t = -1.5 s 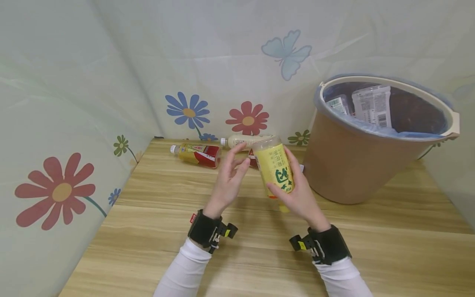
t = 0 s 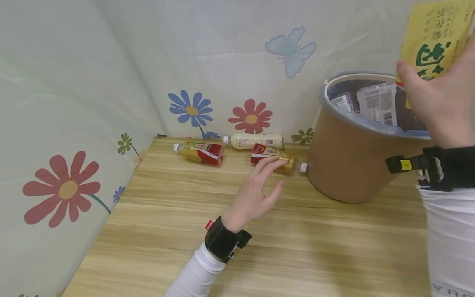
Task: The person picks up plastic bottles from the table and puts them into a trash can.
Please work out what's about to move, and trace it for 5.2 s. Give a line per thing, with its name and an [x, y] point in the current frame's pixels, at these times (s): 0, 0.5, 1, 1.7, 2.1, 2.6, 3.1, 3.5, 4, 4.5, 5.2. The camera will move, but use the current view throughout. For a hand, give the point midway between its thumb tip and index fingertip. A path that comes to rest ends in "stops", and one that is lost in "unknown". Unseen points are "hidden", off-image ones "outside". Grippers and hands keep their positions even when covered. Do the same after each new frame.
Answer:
yellow-label plastic bottle: [435, 45] [417, 92] [411, 98] [404, 107] stops
red and gold label bottle: [202, 153] [202, 153] [202, 153] [202, 153] [202, 153] [202, 153] [202, 153] [202, 153] [202, 153] [204, 153] [219, 178]
left hand: [287, 172] [283, 169] [280, 168] [264, 161] [256, 161] [250, 165] [247, 164] [234, 151] [223, 145] [224, 152] [243, 177]
right hand: [427, 46] [423, 56] [415, 68] [363, 109] [303, 154] [283, 166] [282, 166] stops

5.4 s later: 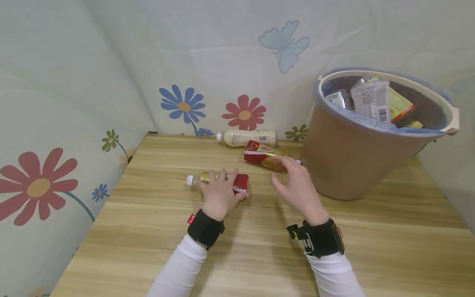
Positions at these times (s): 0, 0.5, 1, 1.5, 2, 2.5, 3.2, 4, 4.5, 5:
red and gold label bottle: [220, 182] [221, 185] [221, 185] [222, 185] [234, 165] [247, 163] [263, 170] [267, 172] [269, 171] [279, 161]
left hand: [245, 181] [245, 182] [237, 184] [237, 184] [239, 165] [248, 153] [254, 156] [252, 158] [252, 154] [259, 157]
right hand: [273, 166] [276, 165] [275, 165] [274, 165] [280, 158] [274, 153] [270, 153] [269, 155] [272, 154] [281, 145]

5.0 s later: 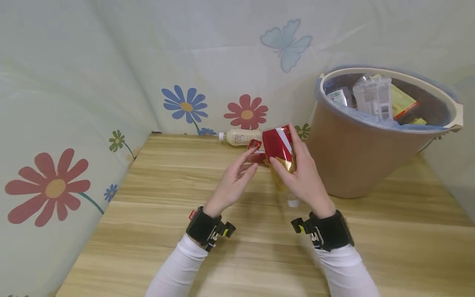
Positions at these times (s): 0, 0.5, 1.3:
red and gold label bottle: [281, 159] [319, 103] [393, 56]
left hand: [261, 156] [273, 153] [270, 157]
right hand: [283, 143] [320, 86] [390, 37]

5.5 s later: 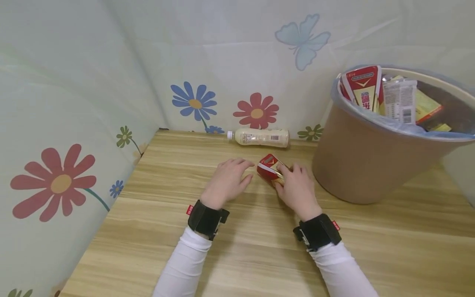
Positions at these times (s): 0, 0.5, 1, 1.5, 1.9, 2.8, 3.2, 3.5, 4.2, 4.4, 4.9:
red and gold label bottle: [279, 175] [279, 180] [279, 182] [279, 169] [275, 165] [272, 170] [271, 174] [272, 174] [285, 164] [288, 157] [318, 117]
left hand: [257, 169] [256, 169] [258, 170] [259, 158] [257, 145] [258, 145] [258, 147] [258, 146] [262, 149] [265, 151] [284, 156]
right hand: [279, 174] [280, 177] [282, 180] [282, 170] [278, 165] [273, 166] [276, 164] [278, 163] [289, 155] [291, 148] [319, 107]

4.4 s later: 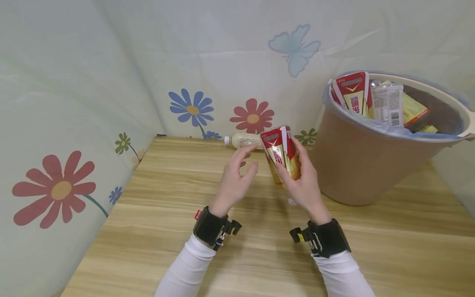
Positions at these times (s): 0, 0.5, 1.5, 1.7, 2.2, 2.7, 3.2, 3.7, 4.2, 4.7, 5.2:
red and gold label bottle: [282, 159] [309, 120] [412, 92] [407, 94] [392, 92] [416, 92] [434, 97] [424, 107] stops
left hand: [261, 154] [279, 159] [281, 160] unknown
right hand: [286, 151] [311, 112] [424, 62] [411, 68] [396, 67] [430, 65] [424, 94] [409, 88] [325, 137] [287, 167] [282, 170]

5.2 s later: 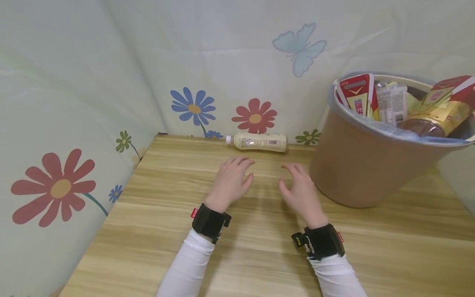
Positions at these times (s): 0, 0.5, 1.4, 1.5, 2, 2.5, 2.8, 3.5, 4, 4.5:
cream-colored plastic bottle: [258, 142] [258, 142] [258, 142] [257, 141] [257, 144] [257, 145] [257, 150] [261, 176] [259, 188] [258, 188]
left hand: [257, 167] [243, 167] stops
right hand: [284, 171] [269, 155] [267, 147] [268, 147] [270, 147] [271, 147] [271, 153] [275, 181] [268, 183] [263, 187]

